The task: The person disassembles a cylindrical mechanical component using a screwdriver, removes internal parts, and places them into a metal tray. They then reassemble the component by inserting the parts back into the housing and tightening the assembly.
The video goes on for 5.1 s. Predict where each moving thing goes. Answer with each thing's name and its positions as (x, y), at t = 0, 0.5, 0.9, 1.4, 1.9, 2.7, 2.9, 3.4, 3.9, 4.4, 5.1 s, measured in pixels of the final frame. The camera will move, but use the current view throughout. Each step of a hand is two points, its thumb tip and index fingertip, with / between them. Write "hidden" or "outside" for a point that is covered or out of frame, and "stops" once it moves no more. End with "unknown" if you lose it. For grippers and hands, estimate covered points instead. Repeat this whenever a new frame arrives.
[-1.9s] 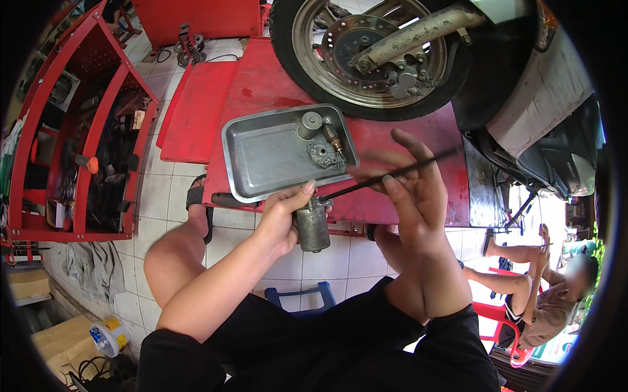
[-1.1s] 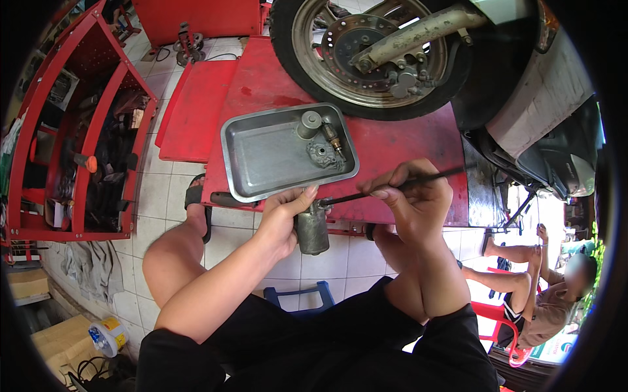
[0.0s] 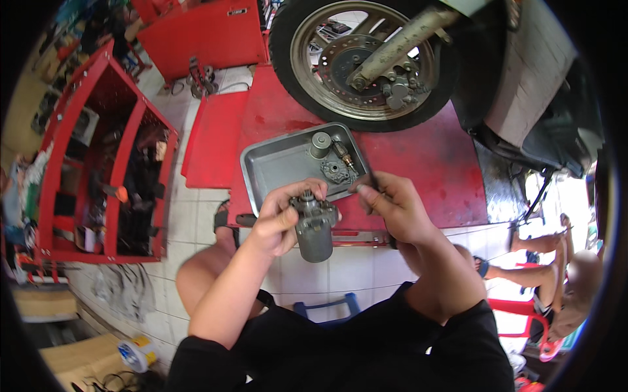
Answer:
assembled grey starter motor: (314, 228) (309, 208) (306, 198) (306, 192) (259, 193) (271, 178) stops
long black screwdriver shaft: (381, 201) (359, 199) (338, 212) (340, 201) (370, 153) (408, 141) (400, 141) (411, 139) (396, 168) (358, 171) (400, 139)
cylindrical metal motor housing: (320, 145) (320, 145) (320, 145) (320, 145) (320, 145) (320, 145) (314, 147) (296, 153) (275, 161) (279, 185) (307, 198)
motor armature with shaft: (343, 154) (343, 154) (343, 154) (343, 154) (343, 154) (343, 154) (343, 154) (343, 154) (343, 154) (343, 154) (362, 147)
left hand: (290, 215)/(321, 198) (317, 233)/(300, 188) (276, 193)/(286, 166) (275, 168)/(289, 170) (279, 164)/(258, 166) (301, 153)/(294, 121) (303, 150)/(310, 127) (297, 146)/(293, 144) (290, 176)/(285, 160) (302, 200)/(297, 171) (316, 211)/(314, 190)
right hand: (362, 188)/(355, 189) (331, 216)/(329, 189) (307, 232)/(307, 213) (325, 220)/(339, 204) (370, 175)/(382, 165) (408, 150)/(408, 156) (402, 149)/(403, 158) (416, 157)/(413, 158) (377, 175)/(382, 168) (352, 173)/(353, 167) (389, 141)/(394, 146)

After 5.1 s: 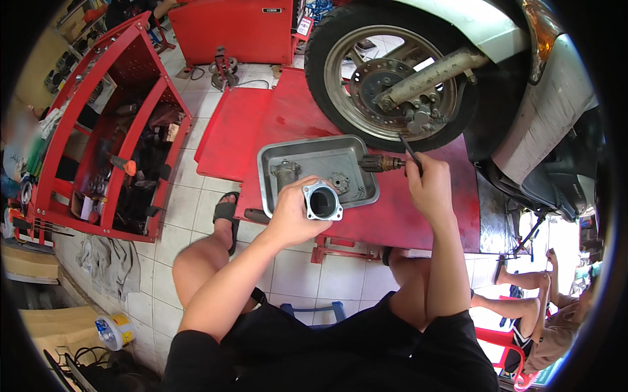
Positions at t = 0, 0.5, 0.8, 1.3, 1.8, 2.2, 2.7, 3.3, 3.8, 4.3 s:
long black screwdriver shaft: (416, 162) (372, 212) (356, 226) (344, 246) (343, 255) (343, 250) (364, 168) (344, 175) (413, 174) (397, 183)
cylindrical metal motor housing: (322, 202) (331, 210) (332, 212) (322, 220) (325, 229) (327, 226) (298, 188) (311, 186) (319, 198) (321, 197)
motor armature with shaft: (383, 164) (349, 207) (339, 213) (333, 222) (333, 230) (335, 227) (298, 175) (316, 169) (342, 191) (347, 194)
grey motor end cap with brushes: (339, 182) (339, 182) (339, 182) (339, 182) (339, 182) (339, 182) (339, 182) (336, 185) (380, 184) (368, 191)
left hand: (330, 215)/(331, 195) (336, 226)/(339, 204) (342, 226)/(343, 205) (332, 236)/(337, 211) (337, 243)/(340, 220) (339, 243)/(342, 217) (319, 198)/(308, 175) (322, 198)/(305, 168) (321, 191)/(317, 181) (328, 198)/(319, 186)
right hand: (407, 162)/(410, 167) (363, 205)/(376, 210) (347, 217)/(364, 219) (332, 239)/(348, 234) (329, 245)/(347, 241) (328, 242)/(347, 240) (350, 174)/(363, 175) (338, 199)/(345, 171) (381, 212)/(379, 157) (372, 219)/(367, 167)

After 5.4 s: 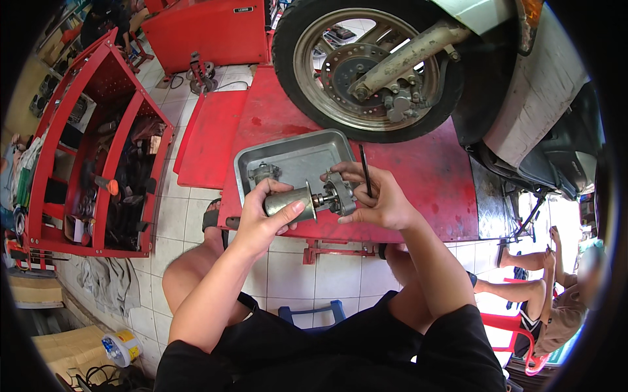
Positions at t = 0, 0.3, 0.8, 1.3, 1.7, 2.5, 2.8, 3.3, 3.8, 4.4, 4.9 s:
long black screwdriver shaft: (367, 176) (364, 184) (411, 185) (405, 199) (400, 196) (397, 192) (397, 191) (395, 193) (395, 199) (405, 190) (399, 196)
cylindrical metal motor housing: (289, 205) (292, 208) (271, 194) (278, 200) (281, 201) (281, 203) (280, 203) (279, 204) (280, 204) (287, 221) (287, 226)
motor armature with shaft: (317, 200) (320, 203) (294, 181) (302, 186) (305, 188) (303, 189) (303, 189) (301, 190) (303, 191) (303, 223) (304, 229)
grey motor end cap with brushes: (339, 194) (335, 200) (400, 202) (380, 223) (386, 210) (383, 201) (382, 201) (378, 206) (373, 212) (375, 197) (368, 202)
left hand: (302, 203)/(291, 192) (305, 208)/(294, 196) (267, 185)/(267, 181) (276, 186)/(279, 184) (277, 185)/(281, 184) (277, 187)/(278, 186) (277, 187)/(278, 186) (275, 188)/(277, 187) (278, 192)/(277, 187) (268, 219)/(289, 190) (268, 226)/(286, 200)
right hand: (344, 225)/(335, 170) (349, 226)/(333, 177) (426, 238)/(372, 161) (399, 262)/(347, 190) (405, 251)/(341, 179) (405, 238)/(344, 171) (404, 238)/(345, 172) (394, 249)/(344, 172) (376, 260)/(347, 173) (373, 240)/(363, 158) (374, 241)/(360, 159)

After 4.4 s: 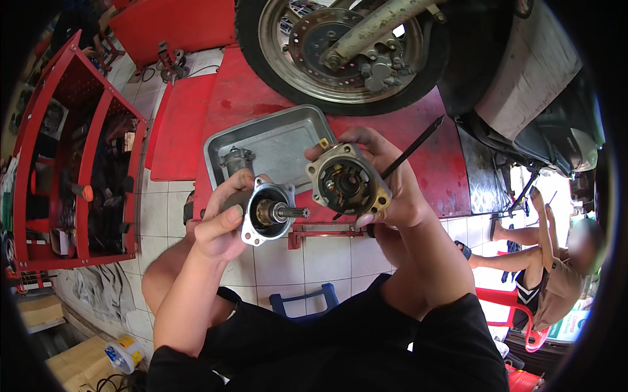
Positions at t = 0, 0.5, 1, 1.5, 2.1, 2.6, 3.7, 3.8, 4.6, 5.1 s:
long black screwdriver shaft: (391, 169) (384, 176) (384, 174) (381, 164) (377, 182) (356, 213) (344, 231) (352, 231) stops
motor armature with shaft: (275, 213) (275, 220) (274, 220) (273, 220) (276, 201) (288, 201) (322, 209) (325, 211) stops
grey motor end cap with brushes: (347, 183) (343, 190) (342, 185) (341, 174) (329, 184) (316, 196) (301, 215) stops
left hand: (233, 213)/(257, 176) (233, 222)/(253, 188) (235, 219)/(254, 187) (233, 218)/(253, 187) (239, 205)/(246, 182) (264, 204)/(258, 188) (287, 223)/(270, 197) (289, 229)/(268, 197) stops
right hand: (356, 228)/(338, 132) (357, 229)/(335, 135) (361, 224)/(329, 136) (371, 197)/(325, 136) (330, 225)/(338, 141) (329, 222)/(321, 162) (317, 232)/(303, 186) (316, 238)/(306, 187) stops

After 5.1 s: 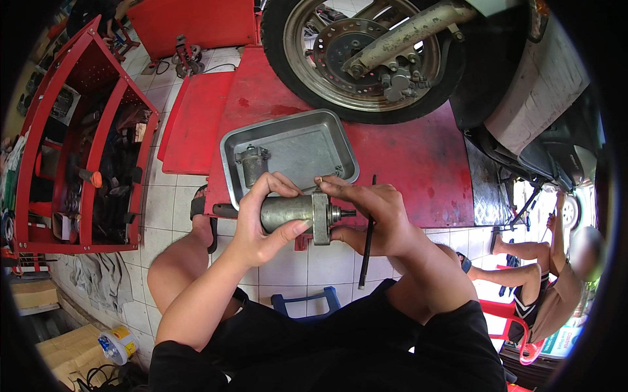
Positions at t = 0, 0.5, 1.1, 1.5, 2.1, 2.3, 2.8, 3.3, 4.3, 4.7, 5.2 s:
long black screwdriver shaft: (369, 232) (349, 208) (367, 220) (353, 225) (362, 226) (364, 229) (363, 229) (361, 226) (352, 175) (351, 163) (342, 168)
cylindrical metal motor housing: (286, 215) (279, 190) (296, 233) (309, 239) (314, 247) (316, 249) (319, 247) (315, 243) (254, 176) (237, 177) (244, 180)
motor armature with shaft: (346, 214) (298, 146) (299, 207) (310, 190) (318, 191) (320, 192) (315, 190) (308, 185) hidden hidden hidden
grey motor end cap with brushes: (322, 218) (290, 165) (302, 216) (310, 210) (317, 215) (318, 217) (318, 216) (312, 211) (238, 148) (220, 151) (225, 155)
left hand: (308, 227)/(290, 197) (258, 169)/(279, 166) (275, 185)/(322, 192) (295, 197)/(332, 215) (279, 187)/(334, 203) (279, 190)/(336, 206) (295, 200)/(336, 206) (288, 193)/(332, 202) (212, 140)/(260, 144) (197, 144)/(243, 146) (209, 145)/(250, 148)
right hand: (335, 238)/(326, 184) (324, 203)/(329, 163) (334, 230)/(337, 205) (327, 228)/(338, 212) (333, 238)/(340, 210) (337, 238)/(341, 214) (339, 232)/(341, 212) (332, 227)/(335, 204) (336, 185)/(340, 174) (346, 168)/(345, 164) (332, 164)/(332, 161)

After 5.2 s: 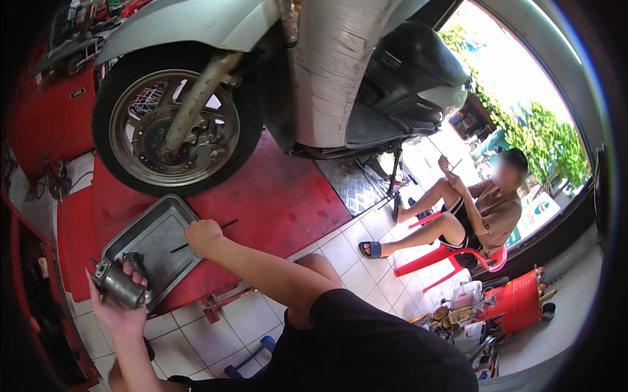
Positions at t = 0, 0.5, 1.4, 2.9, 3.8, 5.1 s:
long black screwdriver shaft: (204, 236) (195, 237) (197, 277) (184, 279) (189, 284) (196, 227)
cylindrical metal motor housing: (124, 288) (134, 280) (173, 291) (184, 300) (185, 300) (178, 297)
grey motor end cap with brushes: (102, 273) (117, 262) (157, 270) (166, 276) stops
left hand: (88, 269)/(115, 260) (102, 262)/(127, 252) (139, 266)/(165, 261) (145, 269)/(178, 263) (145, 270)/(174, 263) (142, 269)/(174, 267)
right hand: (194, 237)/(194, 235) (194, 247)/(191, 238) (177, 272)/(167, 263) (171, 283)/(171, 273) (169, 285)/(166, 271) (185, 235)/(171, 237)

